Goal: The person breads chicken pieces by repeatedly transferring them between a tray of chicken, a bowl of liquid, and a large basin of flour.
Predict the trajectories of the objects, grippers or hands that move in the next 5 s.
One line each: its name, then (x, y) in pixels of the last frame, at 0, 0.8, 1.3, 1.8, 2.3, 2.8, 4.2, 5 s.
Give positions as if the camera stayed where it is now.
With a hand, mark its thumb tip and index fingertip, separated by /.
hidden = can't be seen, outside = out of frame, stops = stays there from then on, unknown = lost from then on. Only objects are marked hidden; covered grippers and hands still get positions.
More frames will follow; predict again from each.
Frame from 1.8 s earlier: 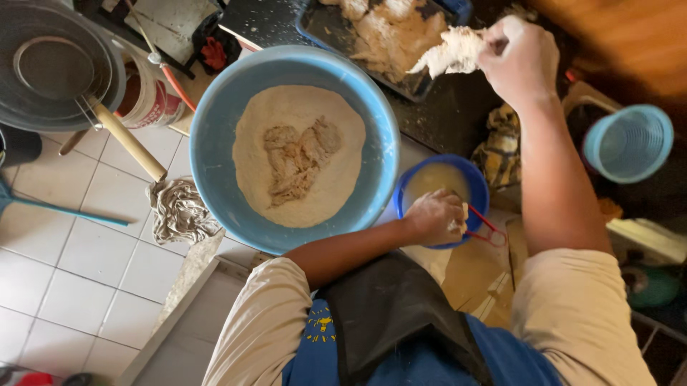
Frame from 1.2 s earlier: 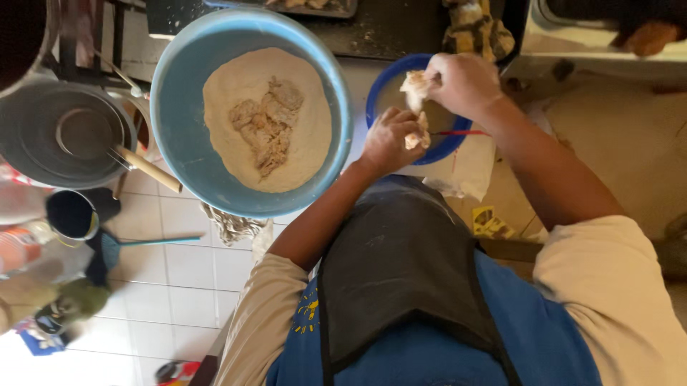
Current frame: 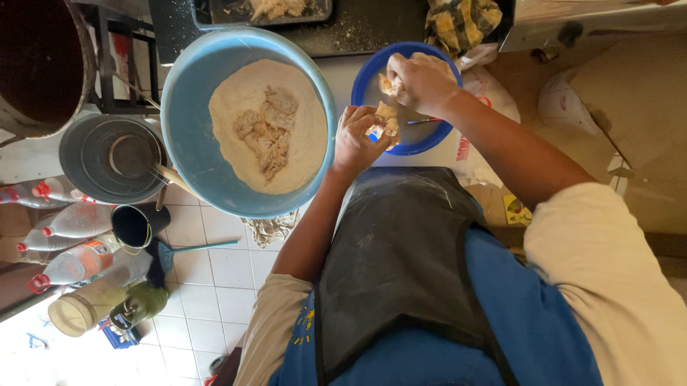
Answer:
floured chicken piece: (386, 121) (372, 104) (370, 100) (371, 98) (368, 98) (370, 95) (384, 104) (375, 112)
floured chicken wing: (389, 84) (410, 99) (406, 99) (406, 99) (403, 100) (401, 104) (405, 101) (402, 99)
left hand: (389, 133)/(382, 126) (371, 114)/(366, 104) (370, 106)/(366, 97) (370, 102)/(363, 93) (371, 99)/(363, 91) (371, 99)/(364, 91) (386, 113)/(377, 106) (377, 116)/(366, 111)
right hand: (397, 88)/(395, 77) (420, 94)/(421, 80) (414, 96)/(419, 81) (414, 95)/(418, 82) (413, 92)/(418, 80) (411, 93)/(415, 83) (408, 93)/(414, 85) (408, 88)/(414, 82)

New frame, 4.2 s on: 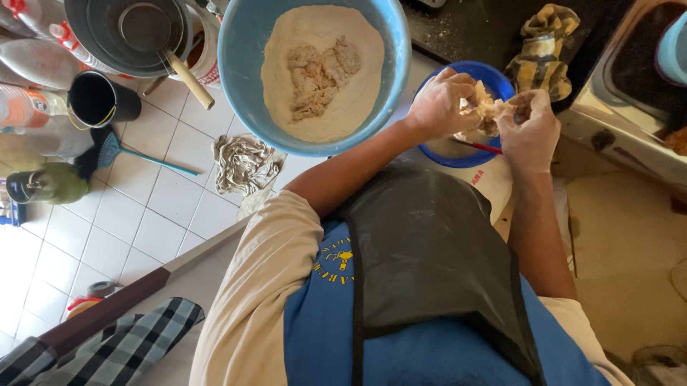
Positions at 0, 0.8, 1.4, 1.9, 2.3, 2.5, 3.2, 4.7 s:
floured chicken wing: (498, 114) (498, 109) (493, 84) (489, 79) (496, 76) (498, 81) (498, 83) (494, 85)
left hand: (476, 115)/(470, 103) (467, 112)/(459, 103) (339, 18)/outside outside outside outside outside outside
right hand: (506, 107)/(516, 103) (510, 103)/(519, 100) (516, 84)/(523, 79) (514, 89)/(526, 80) (519, 90)/(531, 80) (520, 94)/(532, 83) (515, 95)/(527, 85) (514, 96)/(523, 91)

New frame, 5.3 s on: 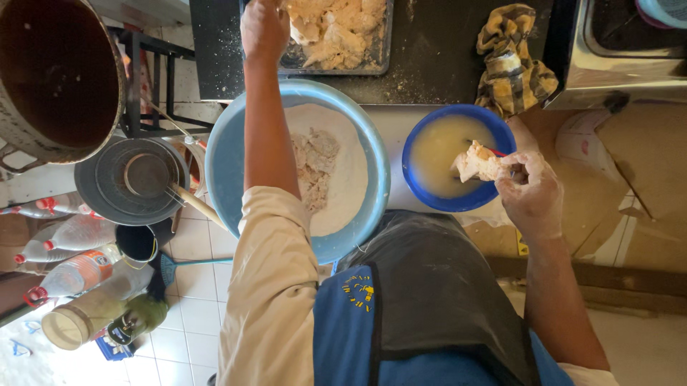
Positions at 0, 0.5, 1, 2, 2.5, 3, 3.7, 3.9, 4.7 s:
floured chicken wing: (479, 163) (480, 151) (474, 127) (470, 135) (472, 144) (477, 138) (479, 128) stops
small floured chicken piece: (313, 15) (321, 27) (437, 176) (424, 155) (432, 174) (434, 185) (433, 192) stops
left hand: (281, 9)/(277, 4) (322, 36)/(324, 22) (428, 168)/(437, 159) (425, 156)/(425, 150) (433, 178)/(432, 166) (437, 194)/(433, 180) (441, 200)/(434, 186) stops
right hand: (503, 171)/(509, 162) (512, 165)/(518, 161) (518, 154)/(528, 146) (513, 162)/(523, 155) (506, 169)/(515, 162) (499, 165)/(508, 158) (489, 156)/(494, 149) (486, 155)/(490, 149) (487, 157)/(485, 150)

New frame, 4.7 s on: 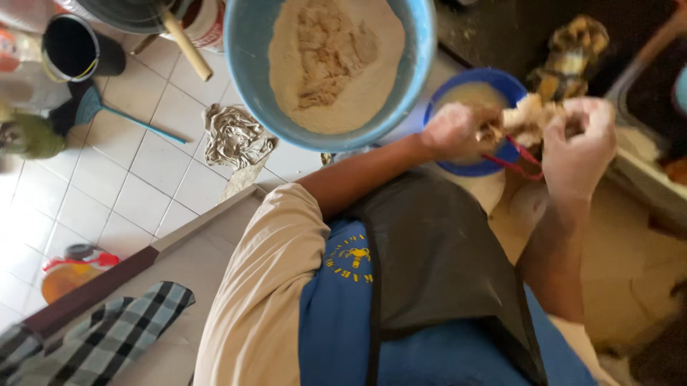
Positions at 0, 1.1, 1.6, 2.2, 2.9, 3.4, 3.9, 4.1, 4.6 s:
floured chicken wing: (530, 118) (525, 123) (526, 122) (528, 125) (537, 95) (357, 89) stops
small floured chicken piece: (488, 133) (495, 122) (499, 122) (501, 123) (490, 136) (501, 137) (512, 138) (513, 137) (526, 135)
left hand: (494, 142)/(496, 127) (497, 131)/(501, 115) (497, 132)/(501, 117) (502, 130)/(502, 114) (500, 142)/(498, 129) (513, 152)/(520, 137) (513, 140)/(521, 129) (517, 141)/(524, 130) (526, 145)/(536, 131)
right hand: (557, 123)/(564, 113) (567, 119)/(577, 109) (566, 118)/(578, 109) (566, 118)/(577, 111) (561, 91)/(574, 81) (485, 84)/(486, 73) (560, 85)/(570, 68) (515, 16)/(524, 19) outside

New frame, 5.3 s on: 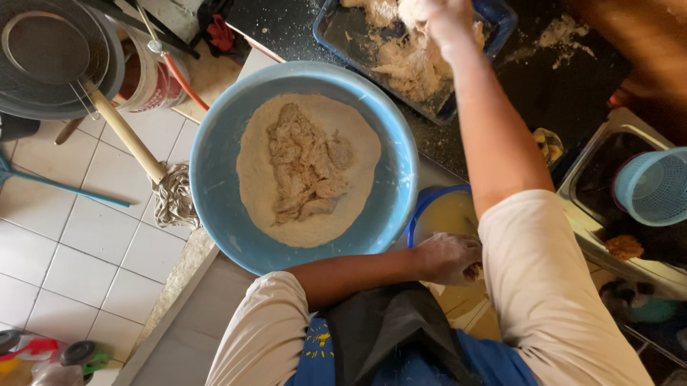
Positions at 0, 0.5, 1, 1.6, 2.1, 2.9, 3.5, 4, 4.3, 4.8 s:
small floured chicken piece: (472, 269) (476, 267) (474, 267) (472, 266) (473, 267) (452, 255) (444, 251) (447, 254) (448, 256) (453, 254)
plump floured chicken piece: (414, 11) (412, 26) (421, 22) (431, 18) (442, 34) (483, 181) (444, 212) (443, 215) (443, 231) (460, 259)
left hand: (471, 276)/(482, 262) (474, 276)/(479, 265) (472, 275)/(476, 265) (470, 273)/(475, 265) (472, 272)/(476, 264) (455, 267)/(461, 257) (439, 262)/(444, 251) (439, 263)/(442, 255) (442, 263)/(444, 255) (449, 261)/(452, 253)
right hand: (417, 11)/outside (432, 34)/(432, 15) (460, 11)/(455, 2) (463, 51)/(451, 40) (470, 35)/(485, 7) (504, 185)/(511, 173) (454, 223)/(452, 216) (447, 221)/(443, 215) (444, 239)/(448, 230) (458, 268)/(469, 255)

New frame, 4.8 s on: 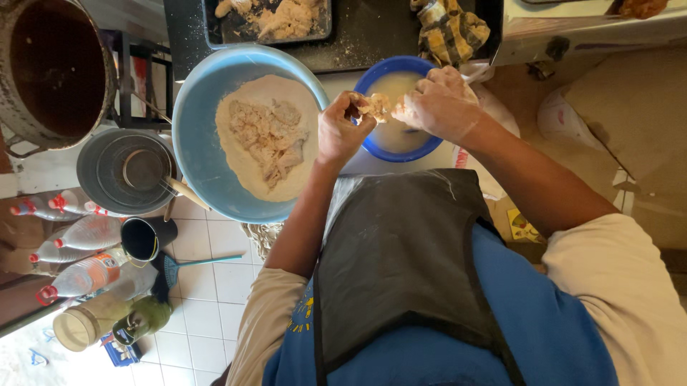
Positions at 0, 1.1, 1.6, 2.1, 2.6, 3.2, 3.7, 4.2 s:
small floured chicken piece: (371, 107) (373, 97) (368, 96) (376, 101) (332, 119) (252, 153) hidden hidden
plump floured chicken piece: (406, 112) (407, 110) (401, 110) (404, 111) (402, 106) (397, 100) (387, 89) (390, 78)
left hand: (369, 114)/(363, 106) (373, 97)/(366, 88) (375, 102)/(362, 94) (372, 107)/(365, 99) (321, 119)/(314, 109) (246, 170)/(237, 163) (247, 48)/(241, 58) (299, 4)/(301, 0)
right hand: (408, 120)/(414, 102) (418, 102)/(420, 95) (417, 100)/(417, 96) (419, 98)/(418, 93) (423, 94)/(422, 93) (420, 97)/(419, 90) (404, 86)/(409, 83) (411, 80)/(413, 74)

